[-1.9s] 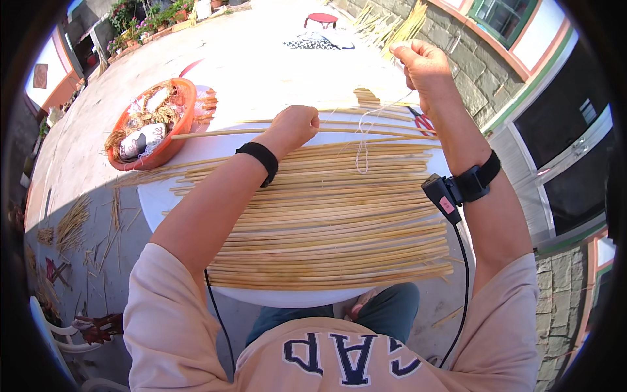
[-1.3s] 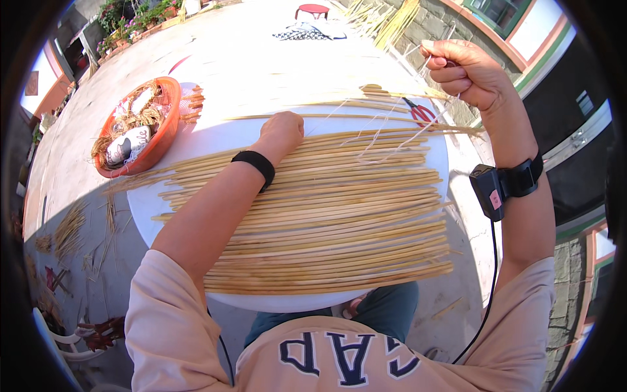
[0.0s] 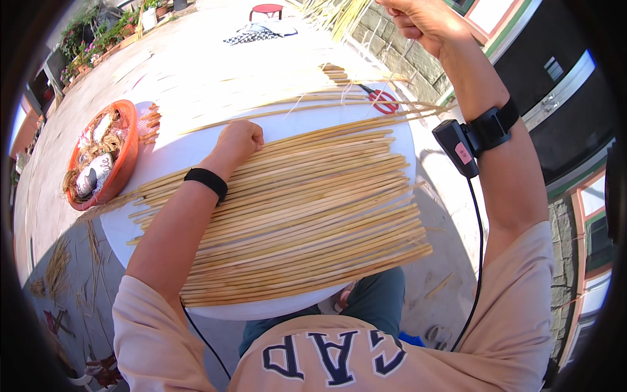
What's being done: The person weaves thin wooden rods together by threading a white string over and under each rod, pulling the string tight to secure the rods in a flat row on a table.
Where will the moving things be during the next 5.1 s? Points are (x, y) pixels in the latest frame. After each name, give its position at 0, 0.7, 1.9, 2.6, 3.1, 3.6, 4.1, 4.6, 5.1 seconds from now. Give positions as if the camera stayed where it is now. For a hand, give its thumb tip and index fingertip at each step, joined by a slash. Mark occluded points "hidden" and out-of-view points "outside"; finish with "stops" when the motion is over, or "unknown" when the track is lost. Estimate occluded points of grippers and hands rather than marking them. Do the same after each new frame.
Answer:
white string: (347, 93) (354, 101) (367, 120) (364, 84) (339, 94) (394, 209) (368, 208) (360, 210) (365, 211)
long thin rod with tassel tip: (304, 109) (304, 109) (304, 109) (304, 109) (304, 109) (304, 109) (294, 112) (273, 122) (287, 123)
left hand: (258, 147)/(256, 144) (266, 150)/(260, 134) (295, 187)/(263, 145) (310, 192)/(281, 149) (302, 191)/(270, 146) (229, 125)/(232, 111) (233, 124)/(235, 126) (240, 124)/(239, 128) (243, 127)/(243, 129)
right hand: outside/(391, 7) (367, 18)/(381, 29) (404, 12)/(422, 25) (409, 21)/(420, 35) (412, 26)/(422, 41) (446, 135)/(440, 138) (483, 219)/(475, 207) (468, 232)/(463, 223) (467, 249)/(461, 239)

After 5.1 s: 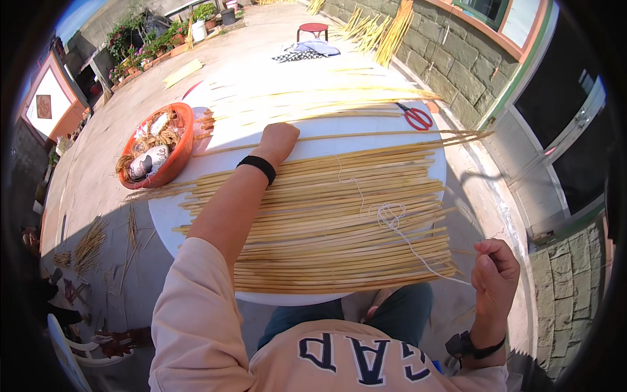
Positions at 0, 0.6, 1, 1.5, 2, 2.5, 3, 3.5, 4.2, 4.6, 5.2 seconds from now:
white string: (391, 215) (395, 215) (396, 218) (404, 229) (398, 221) (391, 219) stops
long thin rod with tassel tip: (328, 135) (332, 127) (309, 55) (375, 171) (340, 265) (308, 262) (320, 268) (314, 229) (310, 147) (324, 128) (315, 141)
left hand: (289, 137)/(289, 139) (286, 128)/(286, 131) (294, 60)/(294, 53) (312, 124)/(304, 107) (355, 245)/(351, 242) (364, 253)/(368, 254) (314, 268)/(319, 257) (288, 228)/(287, 225) (309, 146)/(306, 143) (316, 129)/(312, 127) (304, 141)/(300, 140)
right hand: (484, 256)/(480, 247) (477, 262)/(474, 256) (454, 263)/(453, 263) (428, 267)/(426, 264) (390, 267)/(382, 264) (412, 241)/(405, 242) (421, 239)/(414, 244) (408, 249)/(399, 246) (398, 270)/(392, 265) (385, 267)/(378, 264) (387, 269)/(380, 266)

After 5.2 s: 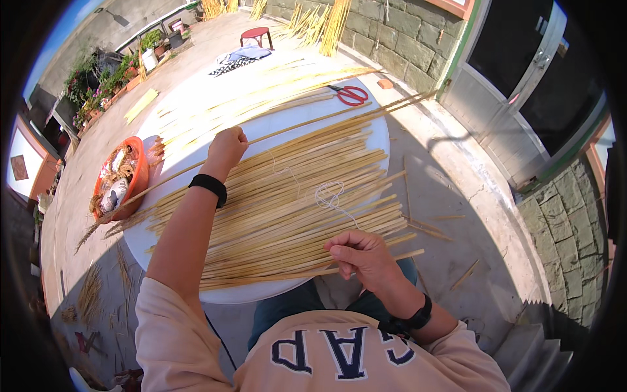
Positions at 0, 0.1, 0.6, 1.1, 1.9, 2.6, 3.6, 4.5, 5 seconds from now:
long thin rod with tassel tip: (255, 141) (254, 137) (256, 159) (259, 158) (250, 159) (250, 159) hidden hidden hidden
long thin wooden rod: hidden hidden hidden hidden hidden hidden (249, 166) (249, 171) (291, 226)
left hand: (245, 144)/(242, 144) (246, 141)/(242, 141) (252, 174)/(247, 172) (231, 187)/(229, 185) (223, 191)/(222, 187) (250, 183)/(247, 178) (253, 181)/(251, 181) (247, 169)/(243, 167) (290, 230)/(287, 225)
right hand: (335, 248)/(329, 247) (337, 258)/(332, 256) (327, 302)/(322, 296) (329, 302)/(323, 298) (331, 299)/(326, 294) (334, 295)/(329, 290) (336, 290)/(331, 286) (340, 250)/(335, 246) (323, 257)/(324, 260)

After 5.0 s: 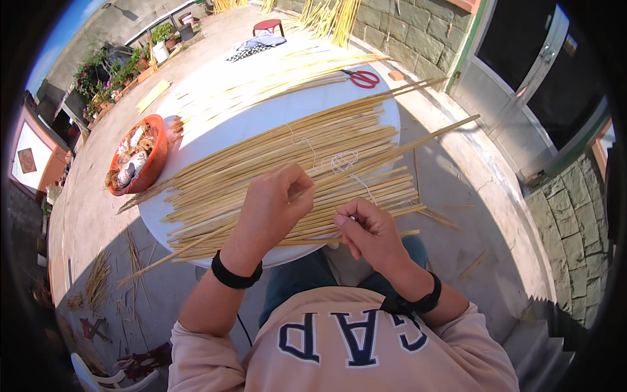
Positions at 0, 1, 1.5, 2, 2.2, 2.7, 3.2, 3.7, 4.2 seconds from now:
long thin wooden rod: (309, 188) (325, 206) (326, 205) (325, 210) (327, 213) (331, 217) (333, 220) (341, 234) (332, 213)
left hand: (308, 191)/(305, 187) (320, 212)/(315, 210) (321, 211)/(316, 209) (321, 213)/(316, 213) (324, 215)/(320, 215) (328, 225)/(324, 223) (326, 229)/(327, 222) (331, 242)/(337, 236) (336, 223)/(341, 216)
right hand: (339, 219)/(340, 223) (337, 229)/(337, 230) (338, 228)/(338, 230) (337, 226)/(337, 230) (338, 227)/(338, 230) (340, 231)/(341, 234) (341, 235)/(340, 234) (346, 237)/(341, 236) (361, 203)/(364, 195)

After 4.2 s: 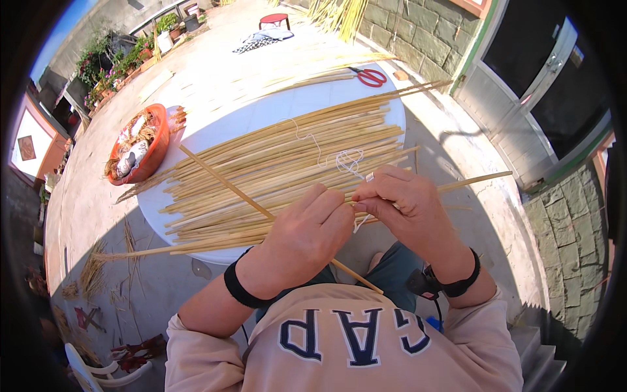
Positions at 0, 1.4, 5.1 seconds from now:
white string: (349, 162) (366, 113) hidden
long thin wooden rod: (338, 209) (287, 164) (265, 129)
shorter thin wooden rod: (272, 218) (272, 218) (295, 245)
left hand: (341, 219)/(347, 213) (340, 157)/(334, 157) (271, 257)/(269, 213)
right hand: (368, 200)/(371, 192) outside/(395, 1) unknown

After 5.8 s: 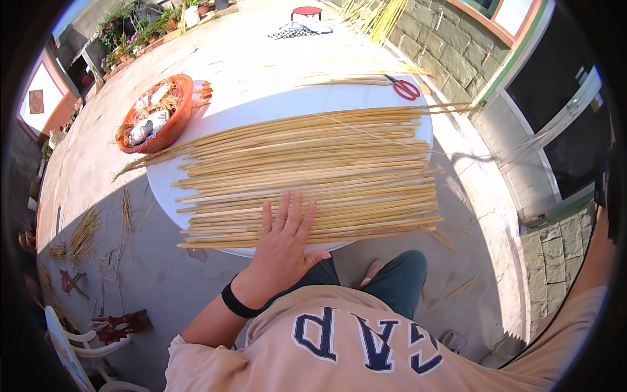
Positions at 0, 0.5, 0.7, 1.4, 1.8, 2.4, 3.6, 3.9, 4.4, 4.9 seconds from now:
white string: hidden (369, 116) (351, 128) (361, 141) (360, 126) (362, 127) (352, 124) (366, 130) (361, 129) (360, 124)
flat row of strung wooden rods: (309, 178) (301, 181) (293, 183) (301, 185) (301, 179) (307, 182) (311, 182) (310, 177) (306, 182) (303, 179)
left hand: (328, 255)/(311, 204) (347, 241)/(330, 204) (343, 243)/(326, 207) (344, 258)/(328, 222) (345, 252)/(327, 211) (303, 149)/(289, 125) (286, 135)/(264, 114) (267, 212)/(254, 170) (270, 231)/(246, 192) (267, 187)/(248, 158)

